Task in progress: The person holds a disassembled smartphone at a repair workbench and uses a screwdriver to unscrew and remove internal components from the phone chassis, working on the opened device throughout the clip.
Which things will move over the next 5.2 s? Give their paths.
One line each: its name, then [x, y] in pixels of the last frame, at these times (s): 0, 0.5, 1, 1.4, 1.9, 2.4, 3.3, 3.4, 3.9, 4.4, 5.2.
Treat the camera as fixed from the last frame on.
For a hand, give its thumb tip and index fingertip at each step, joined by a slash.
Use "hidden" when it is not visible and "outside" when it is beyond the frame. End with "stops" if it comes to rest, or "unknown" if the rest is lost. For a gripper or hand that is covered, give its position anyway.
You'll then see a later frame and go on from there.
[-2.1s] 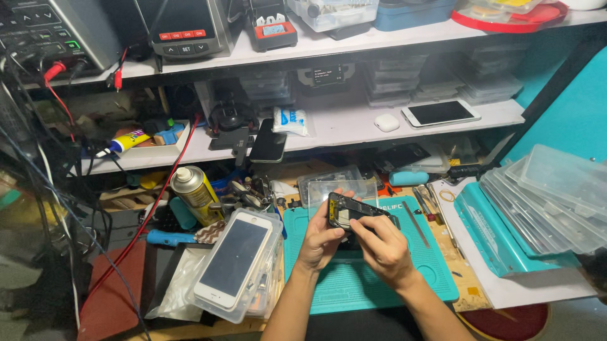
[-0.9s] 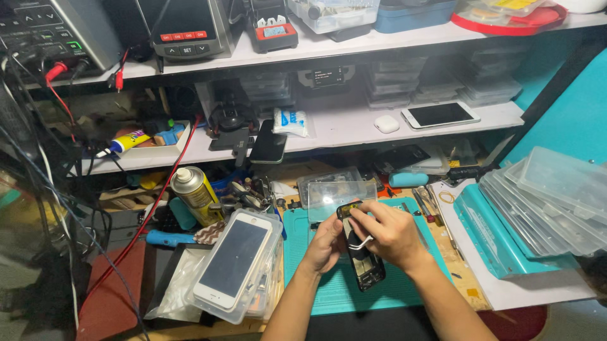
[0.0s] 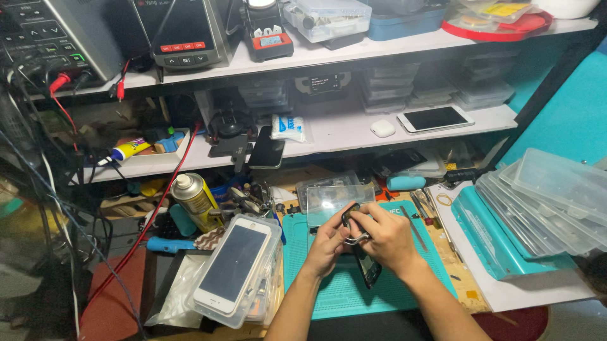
opened black smartphone chassis: [362, 248] [362, 249] [350, 237] [319, 250] [311, 245] [344, 235] [334, 226] [333, 227] [342, 235] [337, 227] [339, 239]
curved metal tweezers: [357, 240] [355, 243] [387, 223] [380, 222] [346, 249] [384, 209] [376, 203] [375, 203] [371, 199] [371, 209] [371, 216]
small phone component with yellow tape: [350, 217] [352, 215] [359, 215] [363, 215] [335, 240] hidden hidden hidden hidden hidden hidden
left hand: [347, 229]/[353, 205] [348, 226]/[355, 205] [331, 212]/[355, 210] [319, 241]/[322, 226] [311, 243]/[311, 226] [345, 226]/[348, 215] [333, 216]/[335, 205] [332, 217]/[333, 205] [339, 221]/[344, 214] [329, 216]/[335, 210] [341, 228]/[341, 220]
right hand: [352, 223]/[353, 213] [353, 224]/[355, 220] [372, 213]/[375, 212] [373, 222]/[373, 217] [353, 251]/[343, 243] [366, 209]/[362, 205] outside [368, 272]/[359, 279] [349, 205]/[348, 202] [352, 215]/[349, 211] [357, 223]/[355, 219]

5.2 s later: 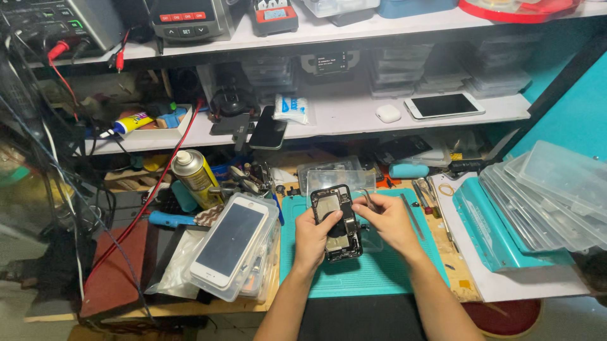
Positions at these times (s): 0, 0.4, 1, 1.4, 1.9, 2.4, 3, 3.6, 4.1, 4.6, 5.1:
opened black smartphone chassis: [337, 224] [330, 218] [341, 203] [332, 213] [325, 213] [325, 213] [328, 215] [330, 217] [335, 220] stops
curved metal tweezers: [370, 203] [390, 193] hidden hidden hidden hidden hidden hidden hidden hidden hidden
slim precision screwdriver: [389, 227] [389, 227] [389, 227] [389, 212] [389, 189] [371, 197] stops
left hand: [339, 212]/[340, 205] [329, 205]/[329, 197] [328, 192]/[339, 178] [311, 192]/[340, 192] [308, 192]/[327, 177] [305, 192]/[330, 176] [311, 196]/[334, 177] [315, 198]/[336, 179] [329, 203]/[344, 183] [331, 200]/[350, 190] [328, 201]/[343, 182]
right hand: [356, 208]/[354, 204] [381, 196]/[379, 187] [396, 216]/[406, 214] [379, 215]/[384, 213] [403, 177]/[398, 180] [369, 200]/[366, 193] [365, 198]/[363, 190] [366, 199]/[365, 192] [365, 196]/[362, 194] [364, 201]/[361, 194] [363, 196]/[364, 208]

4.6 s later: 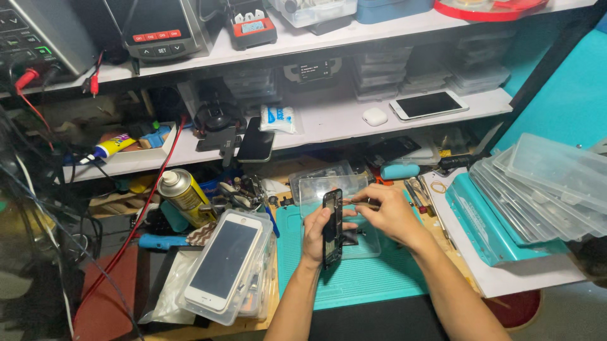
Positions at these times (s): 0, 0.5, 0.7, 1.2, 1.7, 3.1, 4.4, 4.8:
opened black smartphone chassis: [332, 228] [331, 229] [333, 229] [333, 228] [331, 228] [330, 227] [316, 225] [318, 226]
slim precision screwdriver: [362, 204] [364, 202] [365, 200] [365, 203] [365, 203] [377, 204] [380, 197] [371, 195]
left hand: [326, 208]/[343, 196] [323, 210]/[336, 189] [326, 211]/[339, 190] [325, 210]/[339, 189] [323, 209]/[338, 189] [324, 203]/[335, 190] [290, 200]/[309, 182] [291, 202]/[313, 182]
right hand: [358, 206]/[355, 199] [358, 201]/[359, 213] [360, 202]/[357, 205] [361, 204]/[357, 200] [361, 201]/[359, 208] [374, 206]/[377, 205] [374, 201]/[375, 203] [367, 194]/[368, 195]

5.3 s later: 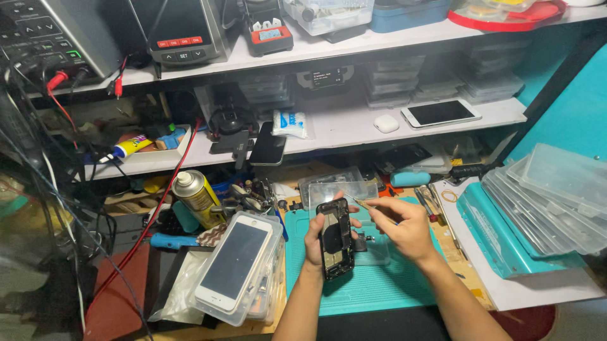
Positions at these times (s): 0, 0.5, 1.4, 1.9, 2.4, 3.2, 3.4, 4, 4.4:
slim precision screwdriver: [376, 210] [381, 215] [397, 209] [397, 224] [399, 239] [399, 239] [399, 239] [399, 239] hidden
left hand: [317, 214]/[342, 192] [313, 211]/[343, 193] [309, 208]/[342, 193] [335, 217]/[342, 203] [332, 209]/[339, 204] [327, 209]/[332, 208] stops
right hand: [372, 213]/[368, 204] [373, 216]/[372, 210] [387, 204]/[386, 196] [396, 234]/[403, 232] [410, 238]/[417, 223] [357, 229]/[346, 206] [355, 230]/[343, 207] [353, 225]/[347, 207] [354, 220]/[347, 205]

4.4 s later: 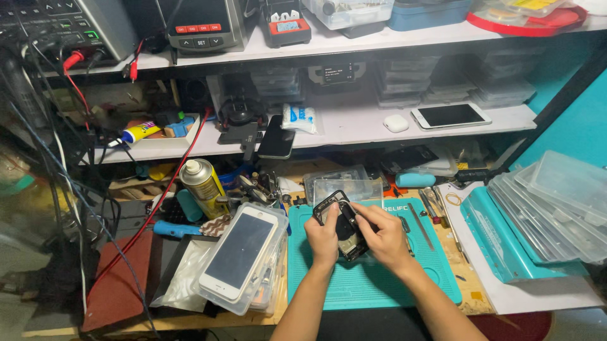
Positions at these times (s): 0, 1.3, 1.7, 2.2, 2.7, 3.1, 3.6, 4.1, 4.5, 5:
curved metal tweezers: [358, 212] [362, 213] [372, 210] [368, 216] [370, 218] [367, 218] [365, 218] [368, 217] stops
right hand: [359, 219]/[353, 202] [359, 216]/[353, 204] [366, 210]/[362, 196] [358, 221]/[357, 218] [368, 221]/[366, 211] [365, 221]/[368, 213] [363, 220]/[365, 213] [366, 218]/[367, 210] [366, 221]/[367, 214] [370, 217]/[365, 206]

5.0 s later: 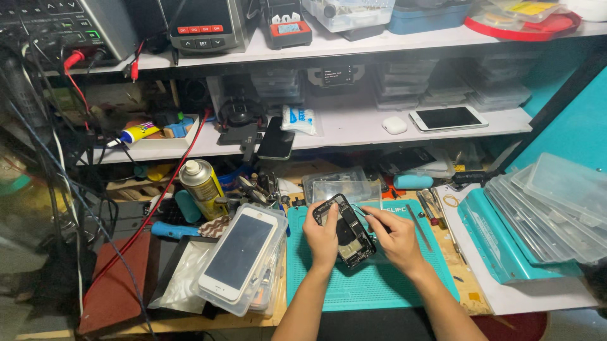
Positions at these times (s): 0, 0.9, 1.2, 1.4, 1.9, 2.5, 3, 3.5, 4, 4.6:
opened black smartphone chassis: [344, 230] [346, 232] [345, 232] [345, 233] [347, 234] [347, 233] [346, 233] [347, 224] [333, 211] [337, 212]
curved metal tweezers: [372, 218] [372, 218] [374, 218] [374, 219] [377, 221] [377, 221] [378, 221] [382, 213] [375, 194] [367, 200]
left hand: [335, 205]/[330, 205] [338, 207]/[333, 206] [337, 207]/[333, 207] [338, 208]/[334, 207] [339, 208]/[335, 206] [341, 207]/[336, 206] [340, 208]/[335, 206] [342, 197]/[337, 196] [328, 182]/[323, 181] [336, 189]/[329, 186]
right hand: [369, 219]/[364, 207] [369, 218]/[361, 213] [371, 218]/[364, 211] [370, 219]/[363, 213] [370, 223]/[363, 209] [372, 223]/[368, 211] [371, 224]/[367, 214] [373, 214]/[371, 201] [368, 191]/[366, 179] [365, 199]/[364, 191]

